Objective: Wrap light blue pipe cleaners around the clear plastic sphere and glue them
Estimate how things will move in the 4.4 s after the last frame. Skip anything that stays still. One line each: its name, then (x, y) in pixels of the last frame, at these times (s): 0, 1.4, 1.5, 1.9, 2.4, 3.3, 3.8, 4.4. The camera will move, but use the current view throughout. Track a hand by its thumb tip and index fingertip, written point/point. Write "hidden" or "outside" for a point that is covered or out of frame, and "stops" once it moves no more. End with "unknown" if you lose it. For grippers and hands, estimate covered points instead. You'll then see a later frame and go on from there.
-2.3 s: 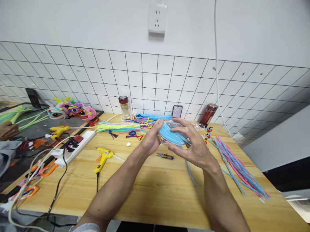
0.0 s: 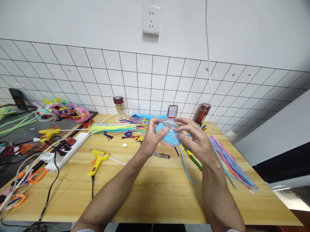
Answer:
right hand: (177, 134)/(174, 133) (167, 138)/(168, 129) (167, 138)/(168, 129) (165, 139)/(168, 127) (177, 132)/(173, 129) (166, 145)/(169, 130) (165, 139)/(167, 130) (165, 138)/(167, 128)

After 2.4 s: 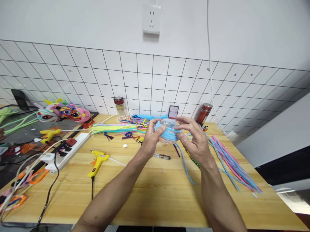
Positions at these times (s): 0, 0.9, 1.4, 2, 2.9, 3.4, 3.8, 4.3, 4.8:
left hand: (165, 124)/(161, 121) (166, 124)/(163, 122) (166, 125)/(164, 120) (168, 125)/(163, 122) (168, 126)/(163, 122) (167, 125)/(162, 122) (166, 127)/(159, 123) (168, 128)/(158, 123) (175, 135)/(164, 124)
right hand: (177, 133)/(174, 130) (166, 146)/(169, 131) (165, 140)/(168, 130) (165, 139)/(167, 129) (176, 134)/(174, 134) (167, 140)/(171, 131) (164, 140)/(169, 131) (170, 136)/(173, 128) (178, 137)/(182, 132)

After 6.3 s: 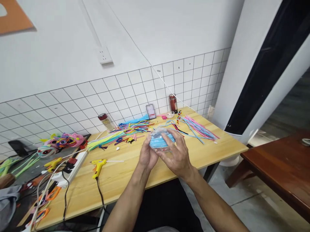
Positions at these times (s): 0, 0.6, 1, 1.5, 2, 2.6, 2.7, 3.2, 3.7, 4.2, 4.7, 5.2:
clear plastic sphere wrapped in light blue pipe cleaners: (161, 139) (162, 149) (147, 163) (136, 174) (142, 168) (140, 168) (139, 168) (138, 169) (139, 172) (134, 168) (134, 169) (136, 166)
left hand: (150, 134)/(155, 132) (155, 146)/(156, 144) (140, 159)/(142, 155) (127, 167)/(139, 162) (132, 165)/(137, 160) (131, 166)/(135, 161) (131, 166)/(135, 161) (129, 166)/(135, 162) (130, 170)/(135, 164) (126, 163)/(136, 160) (124, 162)/(133, 157) (128, 163)/(135, 159)
right hand: (157, 149)/(161, 133) (161, 159)/(164, 144) (144, 175)/(148, 158) (133, 190)/(140, 167) (144, 183)/(150, 160) (148, 175)/(146, 164) (148, 175)/(146, 164) (145, 177)/(144, 165) (147, 180)/(146, 168) (140, 174)/(142, 157) (142, 173)/(145, 152) (142, 176)/(141, 159)

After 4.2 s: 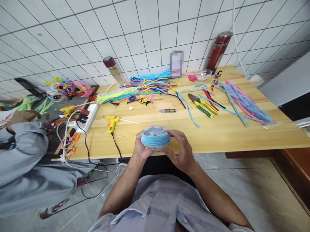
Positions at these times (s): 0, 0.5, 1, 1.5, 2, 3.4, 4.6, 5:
clear plastic sphere wrapped in light blue pipe cleaners: (155, 138) (153, 137) (157, 136) (157, 136) (147, 136) (73, 182) (128, 129) (133, 110)
yellow hot glue gun: (113, 122) (113, 122) (113, 122) (113, 122) (113, 122) hidden (171, 122) (162, 108)
left hand: (144, 129)/(155, 128) (141, 127)/(152, 123) (147, 131)/(154, 126) (147, 132)/(148, 127) (138, 136)/(138, 129) (42, 193)/(75, 160) (125, 132)/(120, 125) (131, 106)/(124, 106)
right hand: (163, 148)/(168, 131) (168, 149)/(176, 126) (164, 149)/(168, 133) (164, 146)/(166, 130) (181, 129)/(179, 121) unknown

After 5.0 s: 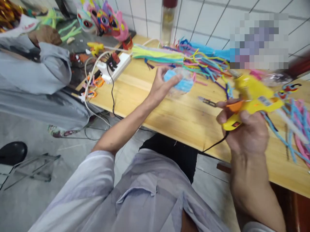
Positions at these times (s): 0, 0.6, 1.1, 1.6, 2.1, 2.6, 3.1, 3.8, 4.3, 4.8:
clear plastic sphere wrapped in light blue pipe cleaners: (178, 82) (183, 82) (185, 85) stops
yellow hot glue gun: (252, 97) (229, 88) (220, 94) (217, 96) (215, 96) stops
left hand: (181, 76)/(169, 72) (188, 74)/(177, 73) (186, 81)/(177, 77) (187, 83)/(179, 77) stops
right hand: (235, 110)/(229, 105) (215, 98)/(210, 96) (207, 102)/(202, 104) (205, 103)/(199, 105) (203, 103)/(197, 107) (203, 104)/(196, 107) (202, 104)/(196, 109) (202, 103)/(198, 111) stops

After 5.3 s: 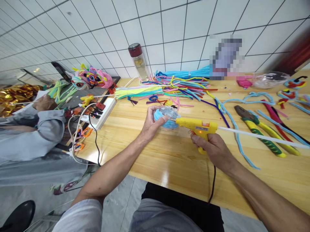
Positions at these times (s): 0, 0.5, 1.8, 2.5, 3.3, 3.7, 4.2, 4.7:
right hand: (189, 136)/(193, 143) (189, 136)/(194, 144) (190, 136)/(197, 145) (189, 136)/(198, 145) (189, 136)/(199, 146) (189, 136)/(199, 145) (188, 136)/(198, 146) (190, 136)/(197, 144)

